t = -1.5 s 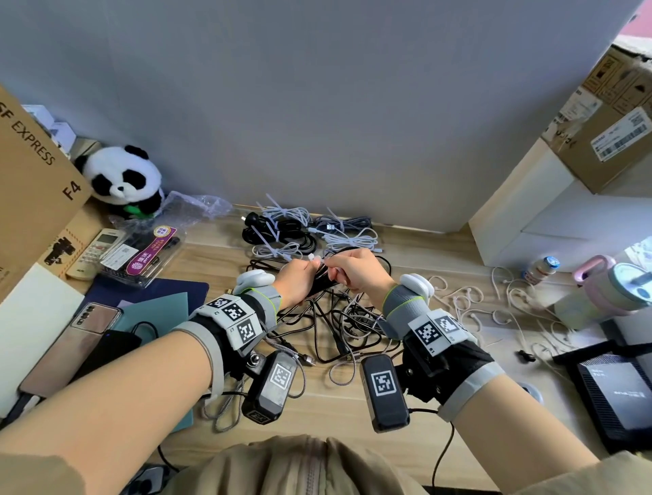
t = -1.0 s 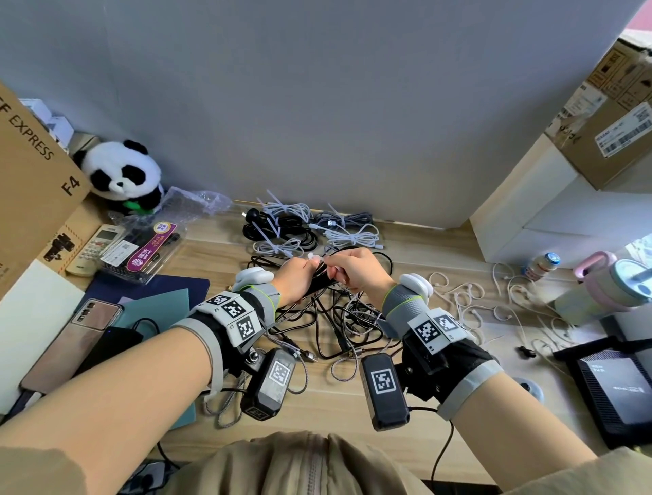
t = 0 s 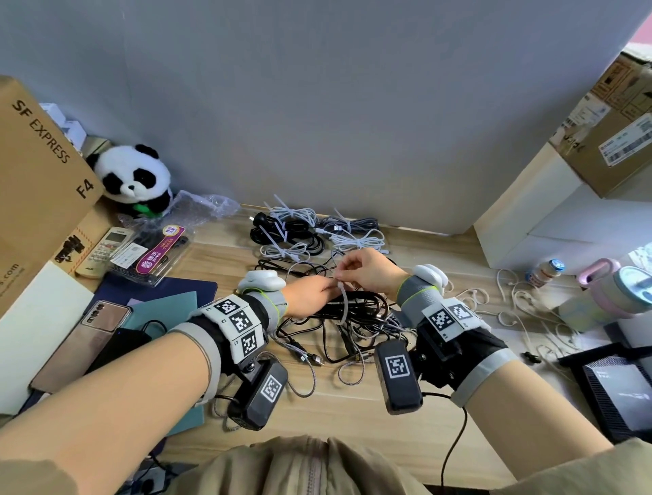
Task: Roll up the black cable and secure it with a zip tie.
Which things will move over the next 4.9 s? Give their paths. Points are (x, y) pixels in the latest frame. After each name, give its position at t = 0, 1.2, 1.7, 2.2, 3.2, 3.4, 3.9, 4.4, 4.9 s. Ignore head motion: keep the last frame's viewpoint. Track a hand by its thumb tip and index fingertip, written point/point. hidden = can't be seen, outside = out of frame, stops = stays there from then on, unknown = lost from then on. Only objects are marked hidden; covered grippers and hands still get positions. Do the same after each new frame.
coiled black cable: (344, 305) (342, 310) (355, 316) (345, 304) (340, 262) (341, 263) (343, 265) (346, 260) (339, 259)
white zip tie: (344, 301) (342, 297) (353, 289) (347, 284) (341, 267) (341, 269) (340, 271) (343, 265) (336, 262)
left hand: (342, 288)/(341, 295) (346, 293)/(335, 314) (358, 293)/(340, 315) (351, 287)/(342, 309) (347, 276)/(341, 282) (351, 276)/(342, 281) (355, 275)/(344, 281) (348, 273)/(348, 277) (339, 275)/(342, 272)
right hand: (333, 273)/(338, 274) (339, 269)/(353, 277) (343, 286)/(354, 290) (342, 263)/(352, 276) (351, 259)/(358, 269) (351, 260)/(358, 269) (347, 264)/(355, 274) (360, 256)/(365, 267) (346, 262)/(350, 254)

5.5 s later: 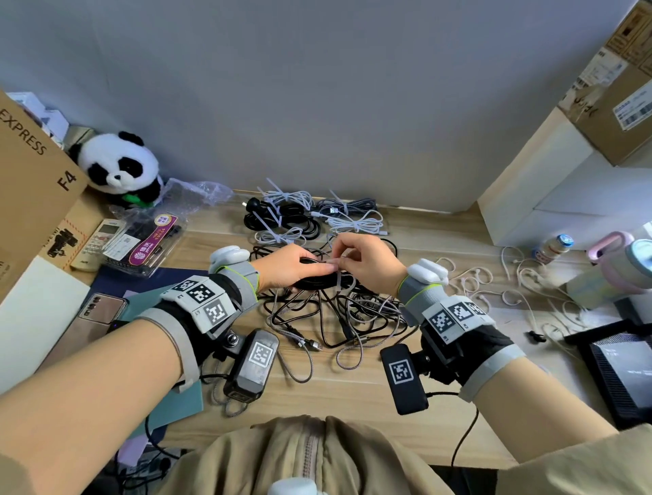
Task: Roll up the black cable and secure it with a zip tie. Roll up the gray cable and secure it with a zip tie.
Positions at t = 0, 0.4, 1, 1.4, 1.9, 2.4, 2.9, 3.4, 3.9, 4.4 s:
coiled black cable: (326, 280) (328, 280) (331, 260) (346, 237) (357, 225) (346, 237) stops
white zip tie: (338, 276) (335, 274) (324, 259) (347, 236) (355, 223) (344, 237) stops
gray braided cable: (361, 319) (361, 319) (361, 319) (361, 319) (361, 319) (361, 319) (361, 319) (361, 319) (368, 311) (360, 205)
left hand: (336, 266)/(328, 278) (328, 269)/(330, 269) (317, 264)/(325, 249) (315, 236)/(309, 229) (333, 247)/(330, 240) (334, 277)/(344, 279) (322, 261)/(331, 253) (304, 285)/(315, 290) (309, 283)/(309, 268) (322, 220)/(327, 243)
right hand: (333, 260)/(335, 260) (349, 241)/(350, 246) (348, 245)/(346, 261) (377, 240)/(375, 243) (382, 234)/(380, 233) (368, 233)/(367, 236) (372, 258)/(367, 258) (352, 310)/(364, 316) (362, 271)/(358, 276) (379, 169)/(373, 182)

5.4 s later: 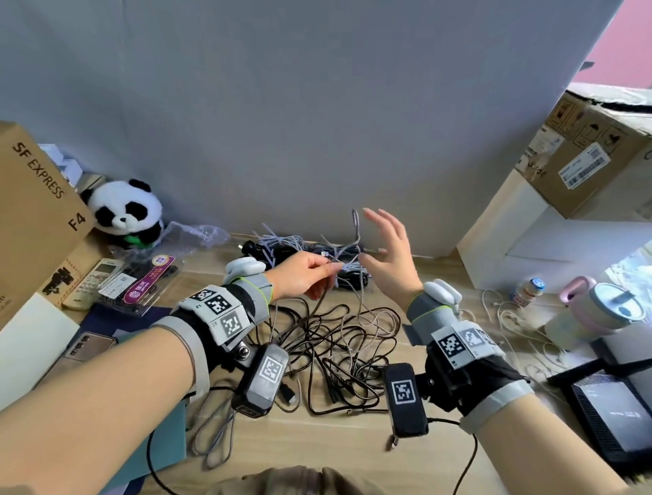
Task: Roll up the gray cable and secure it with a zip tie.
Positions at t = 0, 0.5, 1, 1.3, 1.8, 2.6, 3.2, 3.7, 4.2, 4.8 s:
gray braided cable: (351, 260) (344, 267) (313, 271) (316, 266) (345, 271) (326, 274) (314, 266) (351, 272) (325, 258) (338, 266)
left hand: (341, 262)/(333, 284) (315, 291)/(311, 295) (303, 236)/(308, 249) (312, 258)/(321, 273) (346, 290)/(339, 294) (334, 269)/(335, 284) (319, 248)/(316, 264) (371, 292)/(354, 292) (332, 245)/(335, 260) (349, 265)/(329, 283)
right hand: (361, 255)/(360, 214) (376, 251)/(369, 275) (337, 304)/(350, 329) (333, 309)/(351, 319) (345, 272)/(351, 266) (325, 286)/(331, 304) (360, 274)/(379, 297) (372, 249)/(382, 254) (354, 273)/(334, 312) (369, 248)/(382, 268)

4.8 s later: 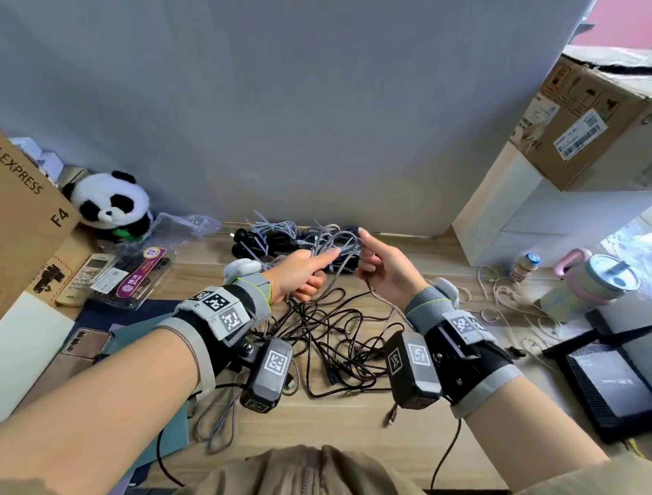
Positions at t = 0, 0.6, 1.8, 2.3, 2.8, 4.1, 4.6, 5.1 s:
gray braided cable: (328, 251) (324, 252) (321, 252) (324, 252) (282, 228) (297, 231) (329, 257) (329, 252)
left hand: (340, 249)/(320, 268) (340, 262)/(334, 269) (340, 257)/(320, 268) (339, 266)/(330, 275) (302, 219)/(301, 240) (313, 231)/(306, 252) (355, 278)/(331, 276) (346, 268)/(346, 273)
right hand: (360, 230)/(373, 250) (358, 226)/(342, 248) (362, 224)/(373, 247) (361, 218)/(352, 237) (330, 271)/(343, 297) (348, 263)/(361, 287) (376, 223)/(381, 251) (368, 230)/(346, 249)

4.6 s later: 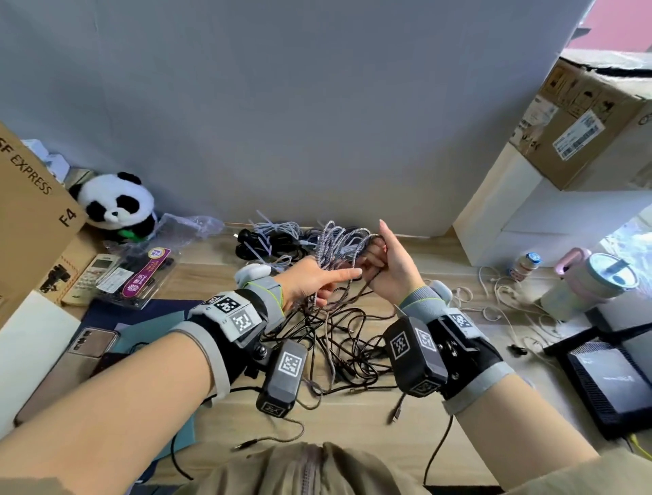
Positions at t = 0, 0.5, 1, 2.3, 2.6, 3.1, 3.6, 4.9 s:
gray braided cable: (334, 255) (334, 251) (310, 243) (319, 248) (323, 251) (324, 258) (307, 250) (312, 257)
left hand: (360, 275)/(336, 274) (351, 266)/(351, 271) (325, 248)/(323, 262) (334, 251)/(333, 265) (343, 259)/(335, 267) (340, 273)/(346, 276) (331, 247)/(318, 262) (333, 255)/(334, 261)
right hand: (379, 222)/(385, 248) (372, 229)/(350, 247) (358, 258)/(374, 281) (346, 263)/(340, 302) (335, 273)/(337, 290) (360, 244)/(355, 244) (333, 285)/(335, 298) (347, 263)/(332, 272)

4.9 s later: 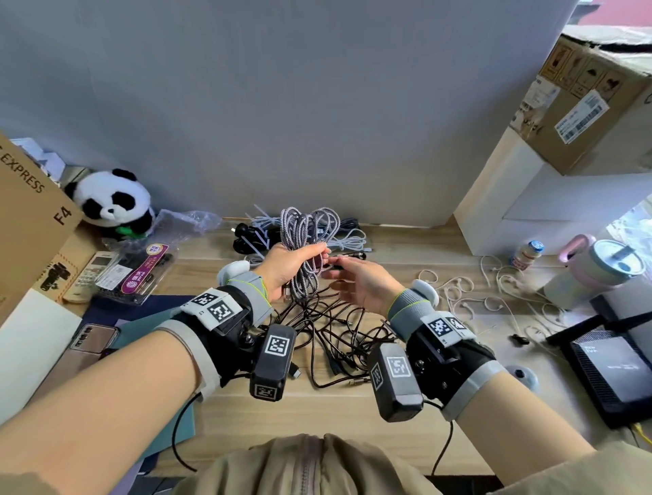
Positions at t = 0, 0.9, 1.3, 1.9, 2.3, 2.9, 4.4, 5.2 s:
gray braided cable: (306, 250) (315, 266) (306, 272) (326, 281) (348, 286) (384, 313) (373, 288) (335, 266)
white zip tie: hidden hidden hidden hidden hidden hidden (403, 294) (350, 271)
left hand: (326, 247)/(328, 254) (335, 265)/(339, 269) (327, 284)/(326, 287) (344, 297)/(334, 300) (354, 314)/(355, 306) (390, 338)/(376, 326) (372, 273)/(373, 306) (321, 271)/(324, 279)
right hand: (341, 255)/(327, 264) (339, 266)/(336, 266) (328, 264)/(325, 266) (312, 247)/(326, 268) (339, 266)/(344, 265) (377, 275)/(390, 283) (407, 303)/(404, 315) (353, 268)/(350, 277)

